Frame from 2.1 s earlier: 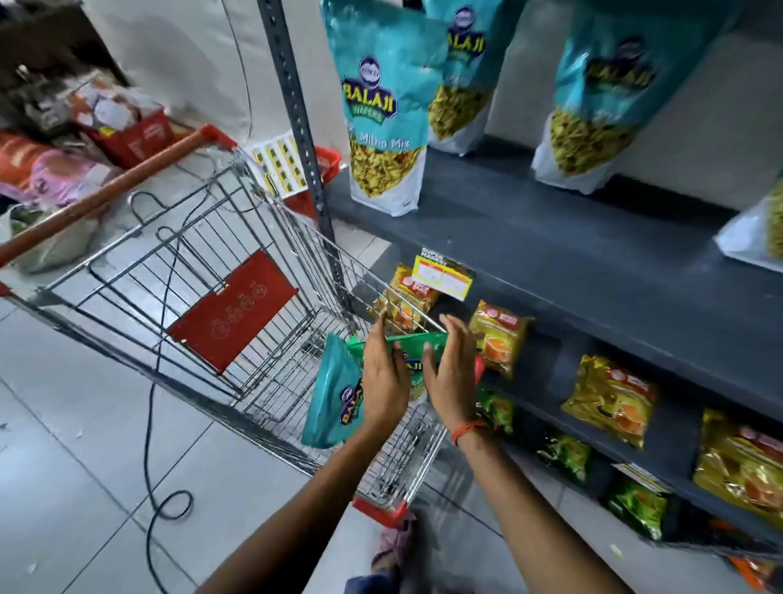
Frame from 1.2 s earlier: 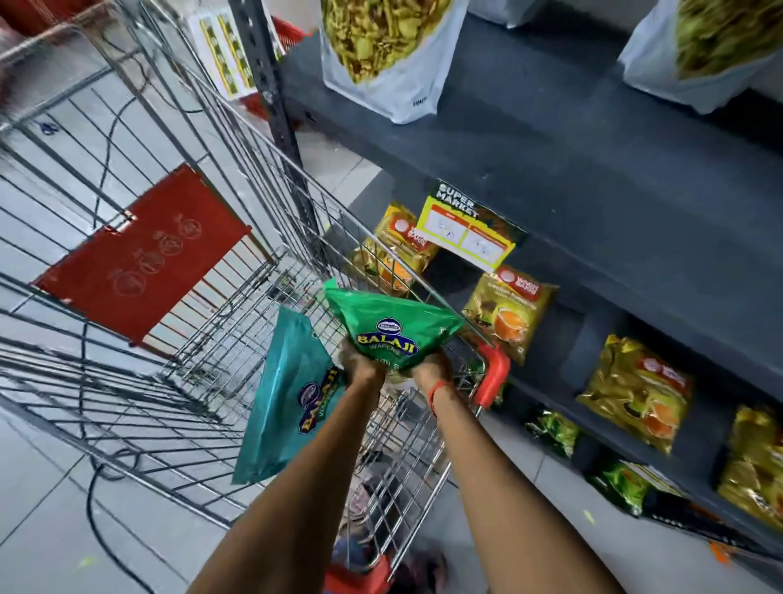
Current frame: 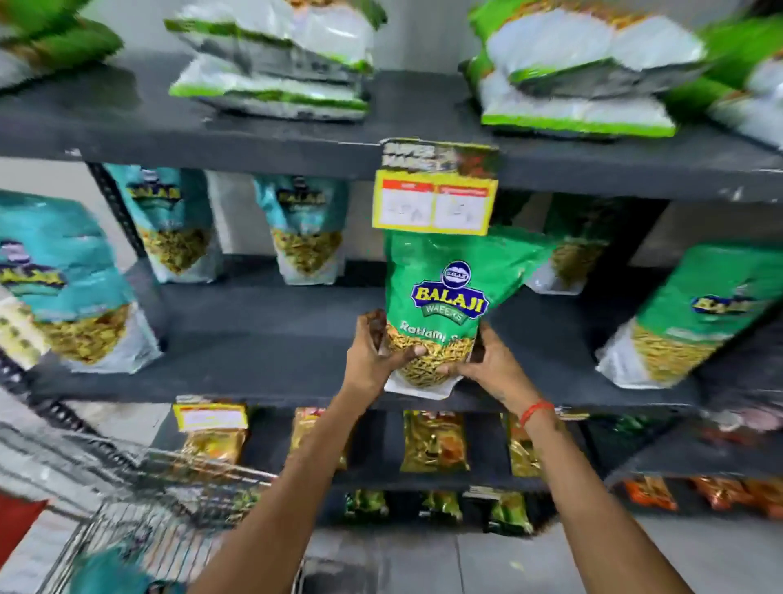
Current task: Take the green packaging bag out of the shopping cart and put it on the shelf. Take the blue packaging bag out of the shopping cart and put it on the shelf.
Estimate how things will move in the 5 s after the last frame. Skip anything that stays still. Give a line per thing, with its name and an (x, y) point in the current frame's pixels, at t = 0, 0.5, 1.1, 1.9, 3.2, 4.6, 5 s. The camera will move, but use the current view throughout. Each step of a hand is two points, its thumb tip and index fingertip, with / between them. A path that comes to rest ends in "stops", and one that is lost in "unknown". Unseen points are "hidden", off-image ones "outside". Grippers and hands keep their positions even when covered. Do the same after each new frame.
green Balaji Ratlami Sev bag: (445, 306) (509, 280) (500, 285) stops
blue Balaji Khatta Mitha bag: (116, 576) (116, 576) (116, 576) outside (237, 305) (267, 284) (265, 285)
left hand: (426, 354)/(394, 318) (483, 327)/(458, 298) (445, 373)/(404, 335) outside (221, 359)/(210, 340) (259, 367)/(247, 343) (258, 369)/(246, 341)
right hand: (445, 368)/(462, 321) (509, 332)/(515, 294) (462, 367)/(502, 329) outside/(174, 561) (251, 371)/(284, 332) (270, 366)/(299, 322) (269, 370)/(297, 322)

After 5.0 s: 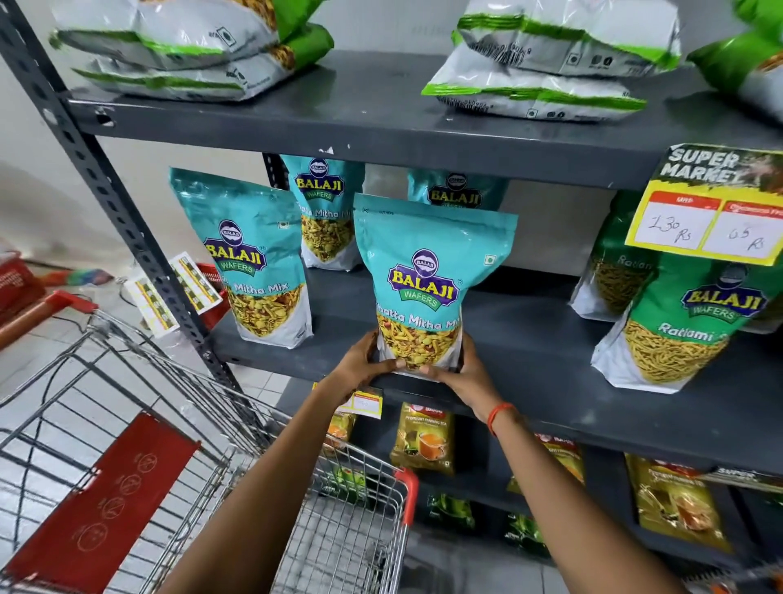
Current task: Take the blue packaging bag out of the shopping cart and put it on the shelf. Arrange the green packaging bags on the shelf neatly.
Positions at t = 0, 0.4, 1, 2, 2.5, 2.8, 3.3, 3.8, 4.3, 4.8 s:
green Balaji Ratlami Sev bag: (688, 321) (688, 321) (688, 321) (684, 333) (691, 333) (716, 332) (716, 332) (716, 332) (688, 331) (711, 335)
left hand: (405, 365)/(388, 334) (448, 356)/(408, 320) (638, 386)/(594, 329) (639, 415)/(606, 368) (664, 409)/(595, 350) outside/(744, 347) outside outside (653, 414)/(600, 352) (643, 356)/(637, 335)
right hand: (418, 369)/(443, 324) (472, 349)/(511, 316) (669, 370)/(730, 351) (666, 417)/(693, 382) (680, 406)/(715, 376) outside outside outside (679, 426)/(707, 375) (751, 366)/(744, 356)

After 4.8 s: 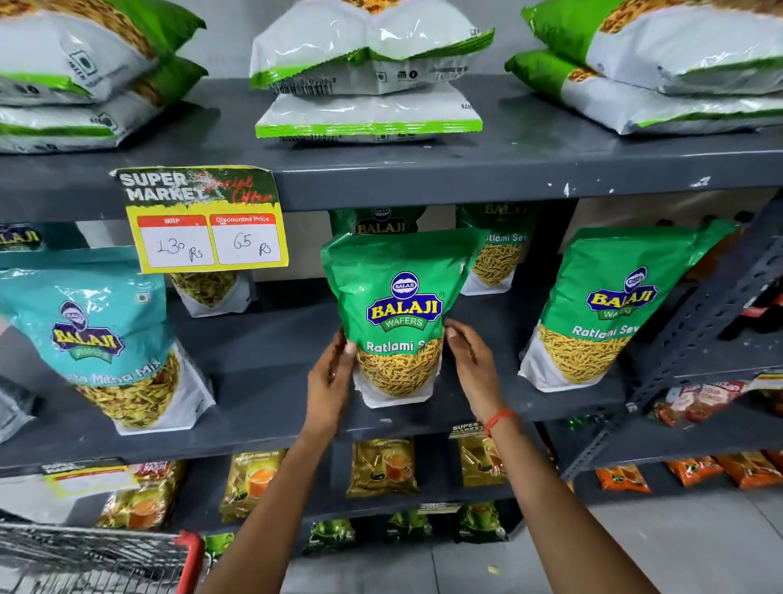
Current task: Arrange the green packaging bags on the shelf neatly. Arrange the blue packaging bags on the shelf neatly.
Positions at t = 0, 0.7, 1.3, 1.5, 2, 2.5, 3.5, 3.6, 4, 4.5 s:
blue Balaji Khatta Mitha bag: (100, 343) (100, 343) (100, 343) (100, 343) (121, 336) (126, 336) (145, 332) (144, 333) (156, 328) (142, 330)
left hand: (356, 348)/(354, 330) (388, 397)/(369, 366) (169, 393)/(80, 364) (120, 420)/(51, 382) (89, 382)/(103, 366) (79, 359)/(93, 351) (92, 365)/(100, 368) (92, 363)/(99, 367) (138, 410)/(135, 382) outside
right hand: (444, 333)/(437, 326) (420, 366)/(427, 349) (205, 397)/(241, 351) (157, 431)/(207, 368) (169, 363)/(179, 352) (181, 346)/(186, 338) (209, 346)/(216, 343) (206, 349)/(217, 343) (164, 421)/(215, 363) outside/(3, 384)

